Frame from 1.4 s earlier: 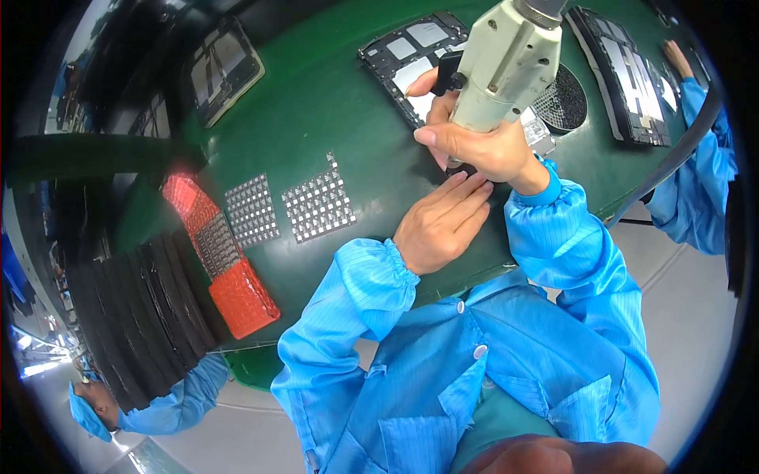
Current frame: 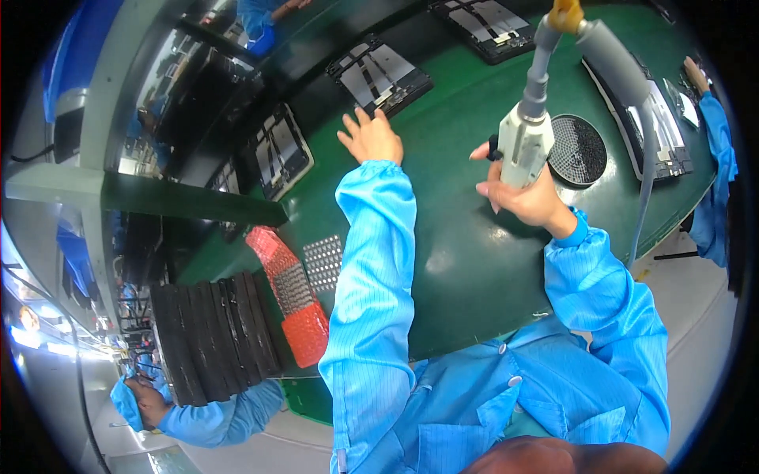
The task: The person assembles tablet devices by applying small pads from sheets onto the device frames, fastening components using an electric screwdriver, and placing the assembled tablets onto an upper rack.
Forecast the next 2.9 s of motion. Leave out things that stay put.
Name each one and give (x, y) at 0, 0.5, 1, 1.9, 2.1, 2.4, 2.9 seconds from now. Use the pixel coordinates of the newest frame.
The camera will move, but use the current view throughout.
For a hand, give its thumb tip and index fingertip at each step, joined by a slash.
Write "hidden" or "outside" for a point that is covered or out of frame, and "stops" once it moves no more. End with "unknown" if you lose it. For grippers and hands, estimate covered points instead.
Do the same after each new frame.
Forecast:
electric screwdriver: (524, 145) (505, 168) (547, 144) (647, 115) (655, 103) (647, 98) (617, 112)
black tablet frame with silver panel: (280, 152) (274, 150) (260, 107) (479, 197) (473, 187) (473, 187) (479, 199)
left hand: (383, 134)/(378, 113) (285, 189)/(275, 174) (277, 138)/(265, 130) (518, 272)/(512, 245) (547, 203)/(549, 181) (566, 196)/(561, 188) (532, 283)/(532, 263)
right hand: (481, 186)/(478, 152) (484, 205)/(474, 175) (494, 186)/(490, 150) (591, 113)/(599, 82) (601, 99)/(604, 95) (595, 98)/(604, 89) (565, 136)/(568, 114)

